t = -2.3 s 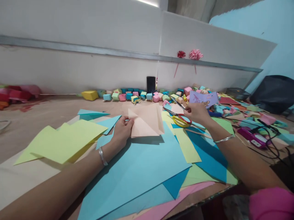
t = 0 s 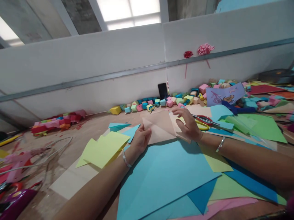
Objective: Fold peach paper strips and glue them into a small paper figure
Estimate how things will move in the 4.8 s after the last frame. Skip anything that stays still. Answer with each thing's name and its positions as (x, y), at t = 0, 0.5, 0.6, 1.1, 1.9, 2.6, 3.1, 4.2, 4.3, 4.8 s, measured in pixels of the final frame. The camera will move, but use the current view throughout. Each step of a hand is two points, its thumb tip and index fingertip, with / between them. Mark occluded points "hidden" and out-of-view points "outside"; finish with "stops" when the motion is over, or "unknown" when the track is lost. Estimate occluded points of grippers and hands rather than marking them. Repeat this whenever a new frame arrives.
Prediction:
creased peach paper square: (159, 128) (161, 130) (161, 129) (160, 133) (164, 135) (166, 140) (168, 139) (165, 139) (165, 143) (161, 155)
left hand: (154, 131)/(152, 123) (155, 132)/(153, 122) (155, 132)/(153, 122) (156, 130)/(155, 125) (165, 136)/(165, 138) (167, 139)/(165, 142) (166, 138)/(165, 142) (150, 122)/(159, 130) (150, 122)/(159, 130) (157, 130)/(159, 137)
right hand: (177, 121)/(173, 117) (175, 124)/(170, 113) (178, 126)/(170, 112) (170, 136)/(167, 137) (167, 131)/(173, 128) (169, 129)/(170, 133) (170, 127)/(171, 131) (169, 126)/(171, 129) (167, 131)/(169, 135) (162, 141)/(164, 144)

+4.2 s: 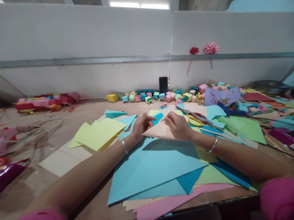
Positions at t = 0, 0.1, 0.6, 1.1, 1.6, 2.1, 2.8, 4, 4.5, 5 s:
creased peach paper square: (161, 130) (161, 133) (156, 144) (160, 147) (162, 145) (161, 148) (160, 149) (161, 151) (160, 152) (166, 150)
left hand: (149, 112)/(156, 121) (149, 112)/(156, 121) (155, 121)/(155, 128) (162, 145)/(157, 144) (161, 146)/(154, 145) (161, 141)/(158, 146) (159, 143)/(159, 144) (156, 168)/(166, 152) (153, 169)/(163, 149) (153, 169)/(165, 147)
right hand: (167, 118)/(168, 121) (165, 123)/(166, 126) (158, 132)/(159, 135) (160, 137)/(161, 133) (163, 132)/(165, 136) (164, 136)/(166, 140) (162, 138)/(164, 139) (164, 136)/(163, 137) (163, 144)/(164, 140) (179, 148)/(184, 150)

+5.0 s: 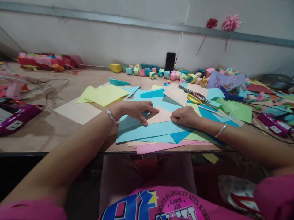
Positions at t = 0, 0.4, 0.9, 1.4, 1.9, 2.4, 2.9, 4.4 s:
creased peach paper square: (162, 116) (163, 116) (163, 115) (162, 115) (161, 116) (159, 117) (160, 117) (161, 98)
left hand: (149, 126)/(161, 114) (148, 126)/(160, 114) (148, 126)/(161, 113) (145, 127)/(158, 114) (145, 127)/(158, 114) (145, 126)/(160, 108) (145, 125)/(159, 106) (153, 97)/(149, 100)
right hand: (173, 117)/(177, 120) (180, 114)/(184, 115) (176, 116)/(180, 119) (183, 116)/(186, 120) (171, 114)/(176, 118) (161, 111)/(161, 110) (163, 107)/(161, 106) (172, 97)/(172, 96)

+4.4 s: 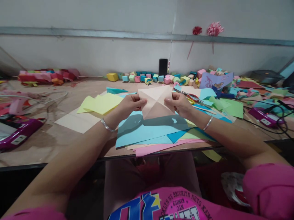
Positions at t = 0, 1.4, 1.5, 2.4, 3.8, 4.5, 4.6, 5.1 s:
creased peach paper square: (156, 102) (155, 116) stops
left hand: (148, 101)/(145, 105) (146, 112)/(151, 112) (146, 114)/(152, 115) (149, 121)/(149, 123) stops
right hand: (165, 100)/(166, 99) (163, 109)/(159, 108) (163, 110)/(161, 113) (167, 118)/(166, 121) (167, 119)/(166, 122) (167, 119)/(166, 122) (167, 119)/(166, 122) (170, 118)/(170, 121)

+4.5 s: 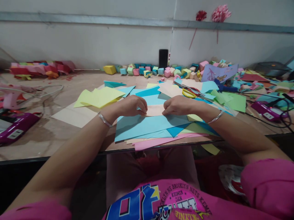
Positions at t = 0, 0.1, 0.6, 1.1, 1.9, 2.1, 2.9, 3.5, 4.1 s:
creased peach paper square: (155, 111) (155, 111) (156, 111) (158, 107) (156, 112) (155, 113) (158, 112) stops
left hand: (146, 114)/(148, 116) (146, 114)/(148, 115) (147, 116)/(146, 116) (149, 106)/(150, 108) (148, 106)/(147, 109) (146, 109)/(147, 110) (153, 108)/(152, 112) (158, 111)/(154, 109) (156, 117)/(153, 114)
right hand: (167, 113)/(165, 116) (167, 113)/(165, 116) (170, 112)/(170, 116) (168, 104)/(167, 106) (166, 104)/(164, 106) (165, 106)/(164, 109) (163, 106)/(164, 107) stops

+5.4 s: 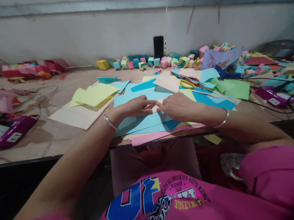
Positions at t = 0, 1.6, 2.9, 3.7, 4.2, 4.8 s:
creased peach paper square: (156, 107) (152, 108) (146, 117) (143, 106) (141, 98) (147, 91)
right hand: (168, 108)/(166, 112) (157, 102)/(152, 99) (154, 102)/(152, 106) (156, 98)/(148, 101) (153, 104)/(155, 105) (156, 93)/(161, 98)

